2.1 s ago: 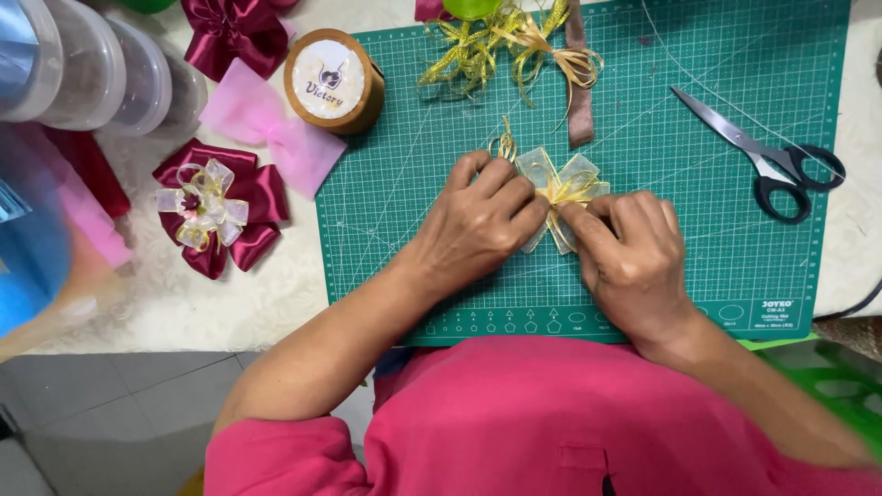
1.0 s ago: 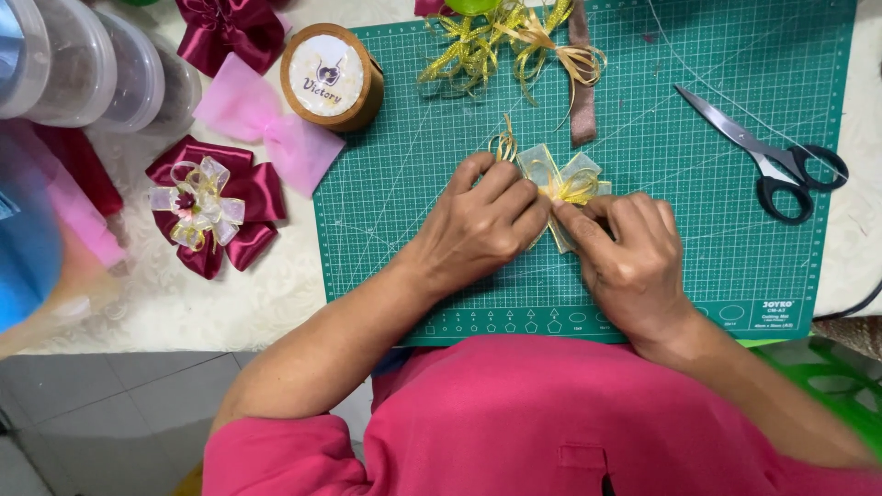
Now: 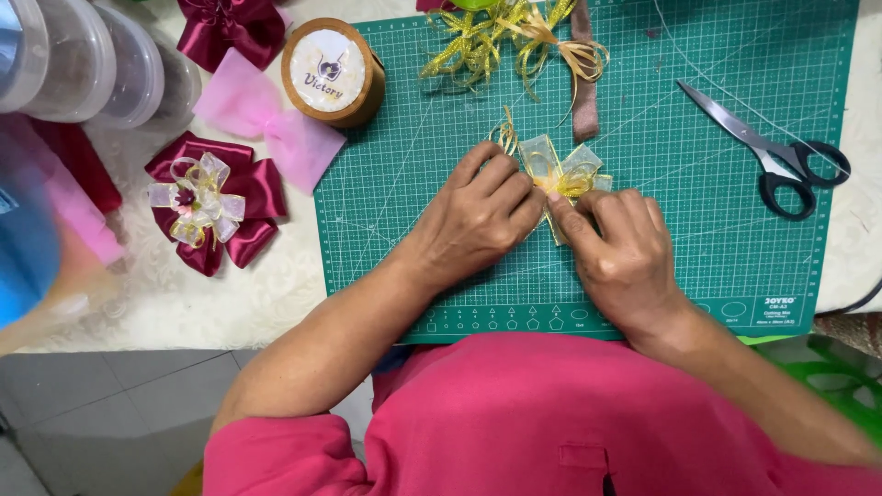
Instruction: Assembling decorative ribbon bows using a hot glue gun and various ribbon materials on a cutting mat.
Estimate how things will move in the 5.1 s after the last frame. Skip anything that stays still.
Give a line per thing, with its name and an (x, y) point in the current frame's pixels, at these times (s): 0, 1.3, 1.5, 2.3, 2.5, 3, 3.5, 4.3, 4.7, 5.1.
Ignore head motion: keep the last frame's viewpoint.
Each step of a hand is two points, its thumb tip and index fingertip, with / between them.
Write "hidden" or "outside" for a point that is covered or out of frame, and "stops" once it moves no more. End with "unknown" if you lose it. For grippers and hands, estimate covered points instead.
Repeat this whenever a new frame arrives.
left hand: (546, 188)/(528, 196) (537, 183)/(529, 188) (538, 184)/(531, 186) (520, 178)/(519, 174) (514, 183)/(516, 182) (580, 276)/(555, 266) (581, 272)/(552, 256) (593, 281)/(562, 250) (594, 288)/(563, 250) (593, 291)/(557, 249)
right hand: (559, 204)/(560, 210) (560, 208)/(559, 212) (559, 208)/(557, 211) (565, 213)/(558, 212) (568, 220)/(561, 218) (633, 159)/(631, 137) (558, 157)/(534, 148) (552, 173)/(542, 171) (549, 139)/(536, 133) (581, 198)/(583, 186)

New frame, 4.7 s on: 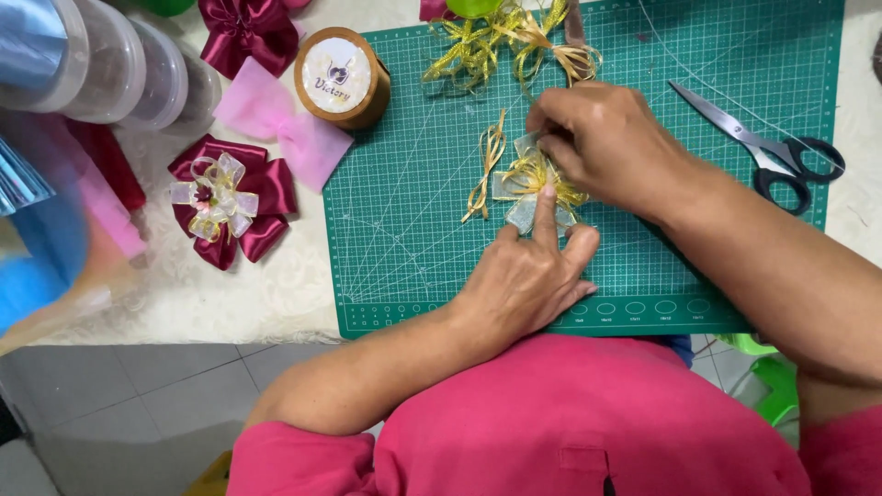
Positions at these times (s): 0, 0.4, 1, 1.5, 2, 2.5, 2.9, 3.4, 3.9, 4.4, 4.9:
left hand: (597, 283)/(564, 244) (596, 286)/(559, 243) (583, 283)/(556, 228) (582, 287)/(555, 237) (579, 289)/(549, 241) (576, 294)/(554, 237) (578, 287)/(555, 218) (574, 294)/(554, 243) (588, 293)/(567, 236) (532, 203)/(528, 188) (505, 180)/(501, 160)
right hand: (550, 137)/(537, 130) (581, 193)/(584, 182) (580, 192)/(578, 188) (587, 194)/(585, 184) (570, 159)/(580, 161) (543, 141)/(554, 139) (527, 189)/(511, 171) (543, 168)/(530, 156) (544, 152)/(533, 140) (562, 194)/(552, 181) (552, 184)/(537, 180)

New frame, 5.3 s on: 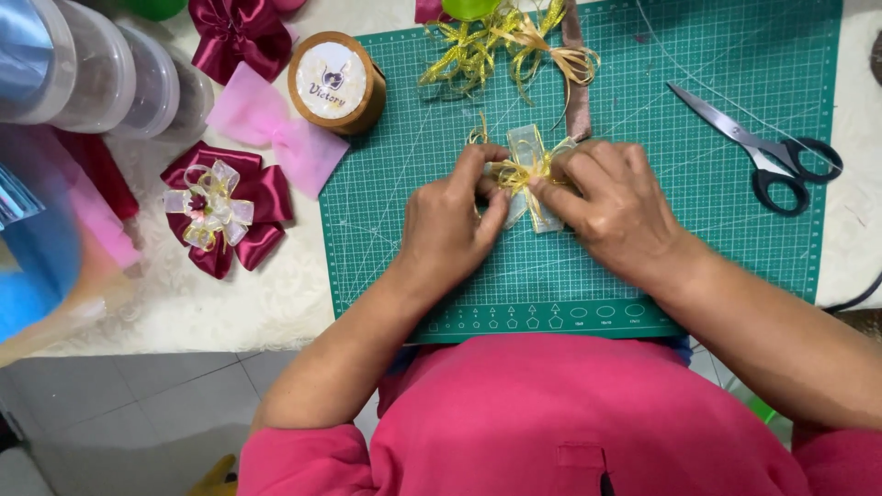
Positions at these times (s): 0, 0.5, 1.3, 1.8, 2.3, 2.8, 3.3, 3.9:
large white and gold ribbon bow: (531, 175) (542, 185) (550, 190) stops
small organza flower with rosettes: hidden hidden hidden outside outside outside (640, 269) (603, 268)
left hand: (500, 196)/(501, 160) (506, 197)/(492, 166) (473, 224)/(458, 196) (507, 240)/(465, 188) (485, 226)/(459, 187) (477, 227)/(453, 191) (611, 286)/(607, 210) (586, 279)/(559, 221)
right hand: (546, 188)/(537, 192) (599, 188)/(616, 188) (662, 215)/(664, 215) outside outside outside (662, 299)/(660, 297) (610, 274)/(624, 251)

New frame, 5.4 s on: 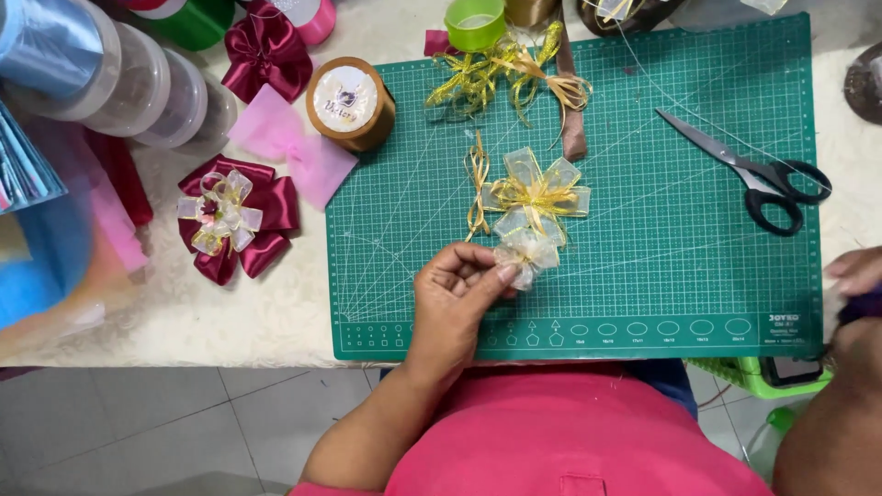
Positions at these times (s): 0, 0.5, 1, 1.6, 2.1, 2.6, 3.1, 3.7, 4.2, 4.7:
small organza flower with rosettes: (528, 255) (531, 241) stops
blue hot glue gun: (864, 304) (667, 320) (660, 316) stops
left hand: (510, 270)/(497, 265) (516, 258)/(500, 257) (525, 259)/(507, 259) stops
right hand: (851, 323)/(846, 287) (643, 338)/(646, 327) (636, 336)/(644, 312) (632, 338)/(639, 316) (635, 336)/(641, 313) (634, 336)/(643, 311) (638, 332)/(650, 315) stops

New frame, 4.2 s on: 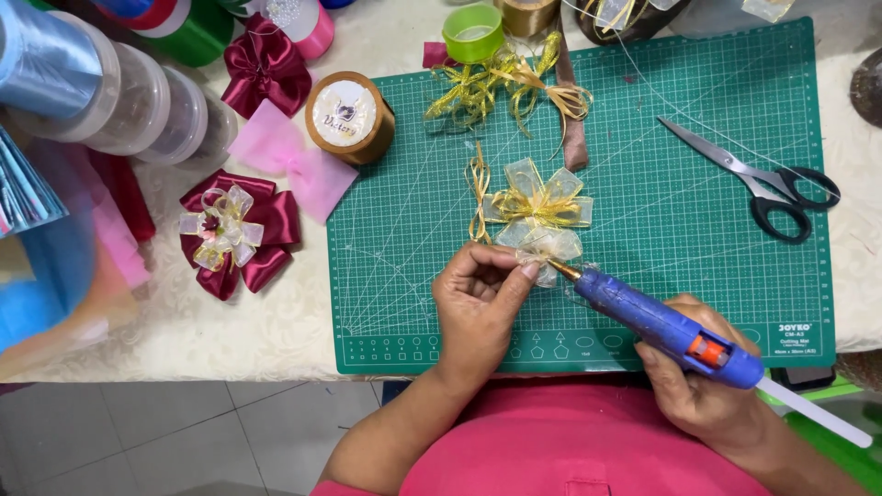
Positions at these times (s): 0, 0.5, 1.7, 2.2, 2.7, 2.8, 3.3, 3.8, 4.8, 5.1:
large white and gold ribbon bow: (540, 207) (540, 207) (540, 207) (540, 207) (540, 207) (540, 207) (540, 207) (542, 208) (591, 251) (630, 265)
small organza flower with rosettes: (540, 249) (538, 249) (567, 265) (586, 294) (571, 302) (571, 300) (607, 248) (674, 239) (641, 283) (658, 285)
blue hot glue gun: (667, 329) (666, 328) hidden outside stops
left hand: (532, 268)/(515, 268) (527, 266)/(513, 266) (547, 285)/(523, 281) (557, 345)/(566, 326) (553, 346)/(552, 346) (551, 360)/(558, 346) (492, 245)/(490, 232) (535, 174)/(508, 152) (539, 294)/(532, 290) (577, 320)/(562, 311)

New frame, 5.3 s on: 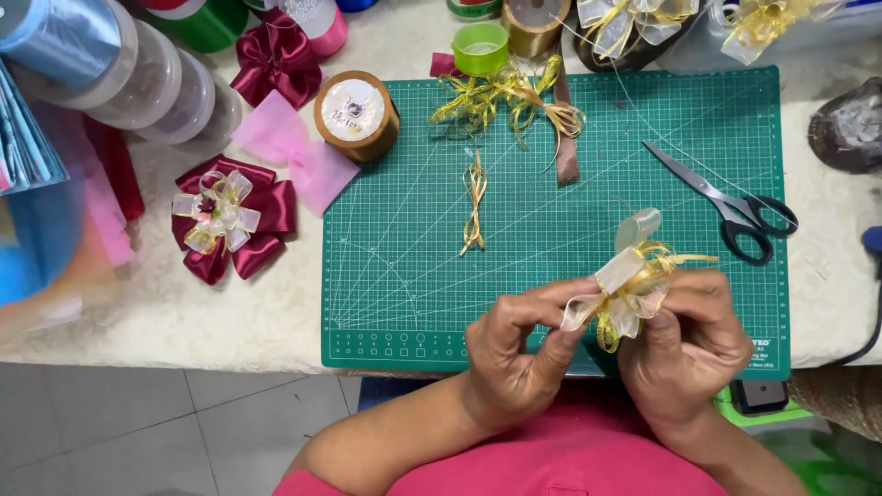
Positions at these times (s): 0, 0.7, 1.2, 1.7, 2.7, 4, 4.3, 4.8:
large white and gold ribbon bow: (627, 273) (613, 262) (584, 262) (575, 253) (610, 281) (582, 271) (568, 245) (565, 174)
small organza flower with rosettes: (638, 302) (620, 281) (592, 282) (585, 274) (612, 309) (593, 294) (574, 266) (573, 185)
left hand: (573, 327)/(561, 321) (580, 325)/(562, 302) (573, 308)/(535, 272) (567, 298)/(532, 257) (571, 318)/(550, 272) (592, 326)/(547, 273) (565, 283)/(530, 235) (562, 182)/(559, 90)
right hand: (655, 306)/(653, 304) (626, 292)/(630, 291) (591, 289)/(608, 283) (588, 290)/(602, 274) (626, 316)/(632, 309) (597, 301)/(605, 295) (595, 275)/(590, 271) (605, 208)/(596, 89)

